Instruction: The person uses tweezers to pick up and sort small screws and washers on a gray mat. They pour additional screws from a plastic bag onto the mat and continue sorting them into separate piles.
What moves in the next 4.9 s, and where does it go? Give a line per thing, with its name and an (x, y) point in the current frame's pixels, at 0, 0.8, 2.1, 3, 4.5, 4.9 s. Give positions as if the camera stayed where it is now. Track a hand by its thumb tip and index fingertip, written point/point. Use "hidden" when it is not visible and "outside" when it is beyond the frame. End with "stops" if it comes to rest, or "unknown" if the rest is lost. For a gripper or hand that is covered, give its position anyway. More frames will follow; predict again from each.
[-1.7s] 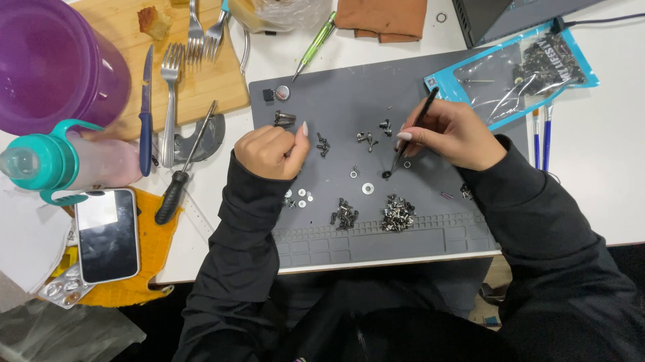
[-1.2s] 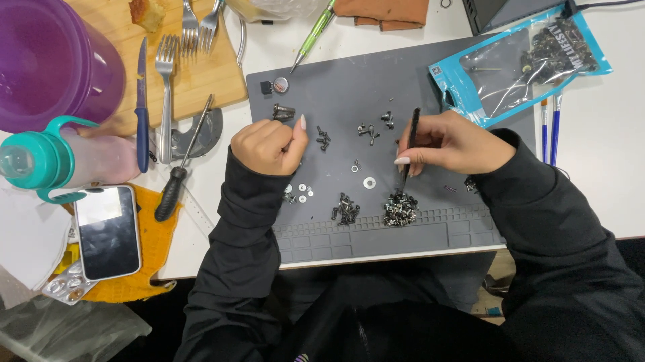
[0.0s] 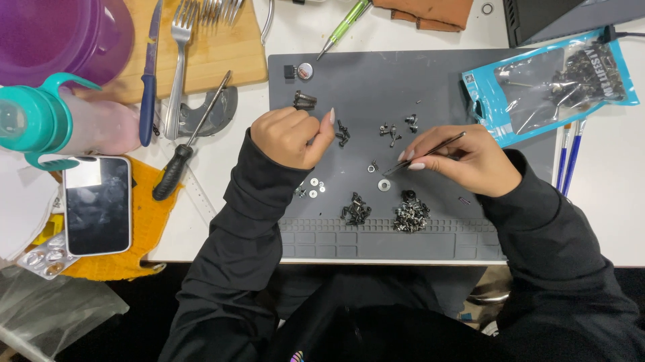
black metal tweezers: (425, 153) (416, 175) (333, 59) (370, 118) (348, 64) (324, 62)
large flat silver washer: (384, 185) (382, 184) (318, 90) stops
small dark screw: (374, 164) (374, 164) (374, 164) (374, 164) (336, 91) (323, 89)
left hand: (328, 116)/(310, 144) (281, 88)/(268, 132) (258, 82)/(249, 124) (254, 82)/(247, 125) stops
right hand: (410, 161)/(408, 159) (403, 185)/(401, 180) (313, 65)/(324, 63) (349, 128)/(358, 122) (328, 64)/(343, 66) (305, 64)/(318, 65)

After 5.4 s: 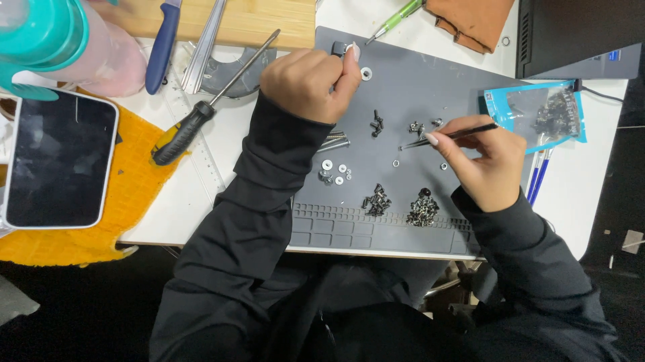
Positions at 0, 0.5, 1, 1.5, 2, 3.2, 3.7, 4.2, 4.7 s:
black metal tweezers: (450, 136) (438, 157) (486, 150) (423, 28) (489, 72) (519, 142) (423, 31) (591, 44) (503, 146)
small silver ring washer: (396, 163) (396, 163) (427, 154) (372, 56) stops
small silver ring washer: (443, 166) (443, 166) (443, 166) (443, 166) (443, 166) (456, 141) (370, 59) stops
right hand: (430, 135)/(442, 135) (419, 159)/(428, 155) (464, 146)/(475, 148) (399, 25)/(412, 32) (458, 71)/(473, 71) (494, 136)/(508, 137) (398, 30)/(410, 35) (539, 32)/(569, 31) (499, 147)/(505, 147)

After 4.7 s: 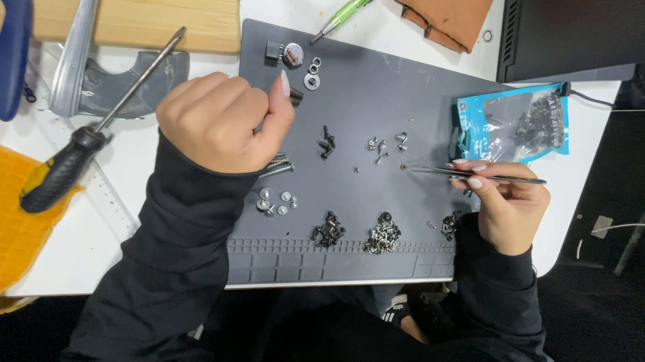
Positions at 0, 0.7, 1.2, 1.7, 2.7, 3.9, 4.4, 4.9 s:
black metal tweezers: (476, 174) (473, 171) (500, 178) (483, 177) (493, 178) (521, 239) (438, 174) (471, 195)
small copper-brown screw: (404, 167) (408, 166) (411, 158) (411, 158) (422, 167) hidden hidden hidden
left hand: (272, 76)/(241, 135) (274, 78)/(238, 136) (275, 74)/(231, 139) (273, 72)/(229, 136) (273, 70)/(228, 137) (286, 74)/(241, 133) (285, 75)/(243, 131) (286, 74)/(246, 128)
right hand: (470, 175)/(478, 175) (470, 167)/(477, 169) (495, 172)/(505, 174) (468, 167)/(481, 172) (477, 167)/(488, 174) (495, 226)/(512, 227) (418, 171)/(429, 172) (452, 185)/(466, 192)

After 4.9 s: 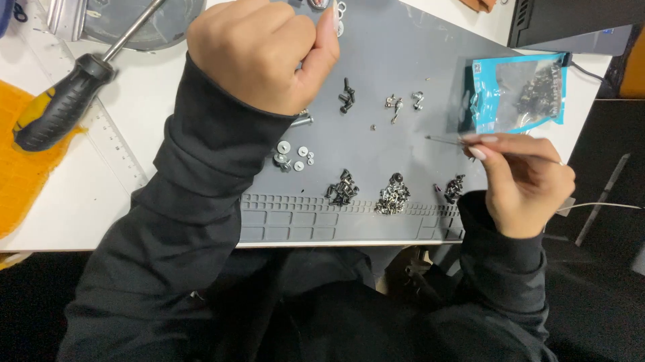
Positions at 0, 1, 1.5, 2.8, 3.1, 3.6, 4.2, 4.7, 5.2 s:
black metal tweezers: (494, 150) (545, 199) (469, 116) (459, 191) (485, 167) (471, 100) (462, 181) (473, 177) (453, 119)
right hand: (475, 141)/(489, 147) (517, 185)/(539, 189) (450, 111)/(463, 110) (441, 188)/(449, 188) (463, 161)/(479, 163) (451, 94)/(466, 95) (445, 179)/(454, 177) (446, 176)/(463, 169) (429, 111)/(451, 113)

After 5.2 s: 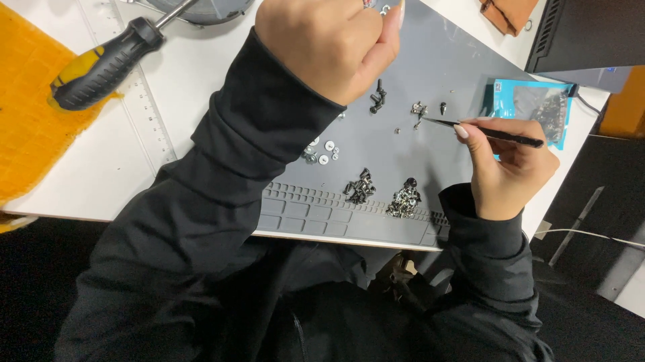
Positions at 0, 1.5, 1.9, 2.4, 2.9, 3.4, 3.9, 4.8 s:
black metal tweezers: (484, 132) (477, 203) (504, 175) (474, 150) (472, 175) (462, 192) (476, 150) (547, 184)
tiny silver screw: (397, 131) (397, 131) (397, 131) (397, 131) (397, 131) (397, 131) (397, 131) (466, 163)
short silver screw: hidden (413, 137) (413, 137) (413, 137) (411, 165) (414, 187) hidden hidden
right hand: (462, 122)/(483, 126) (458, 199)/(467, 201) (479, 166)/(499, 169) (457, 146)/(472, 149) (458, 172)/(468, 174) (439, 195)/(448, 190) (455, 147)/(472, 146) (542, 169)/(551, 182)

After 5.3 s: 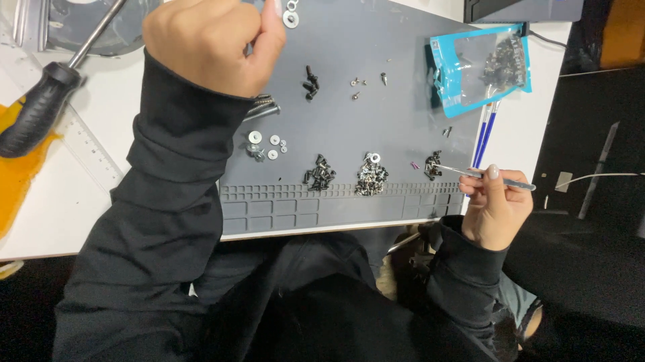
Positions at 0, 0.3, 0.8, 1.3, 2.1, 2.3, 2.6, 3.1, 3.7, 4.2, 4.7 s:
black metal tweezers: (488, 177) (467, 183) (449, 187) (430, 186) (425, 111) (422, 106) (418, 101) (438, 135) (445, 106) (422, 88) (417, 86)
round-headed silver screw: (355, 96) (355, 96) (355, 96) (355, 96) (355, 96) (355, 96) (354, 94) (374, 155) hidden hidden hidden
left hand: outside/(224, 59) outside/(222, 61) outside/(227, 59) outside/(231, 58) (274, 10)/(252, 58) (277, 11)/(255, 59) (280, 10)/(260, 58) (278, 12)/(256, 62) stops
right hand: (492, 167)/(491, 173) (480, 176)/(474, 183) (462, 182)/(458, 188) (433, 177)/(435, 185) (424, 110)/(428, 109) (417, 106)/(421, 101) (411, 100)/(415, 97) (433, 134)/(433, 131) (437, 106)/(438, 98) (425, 86)/(427, 83) (422, 81)/(423, 80)

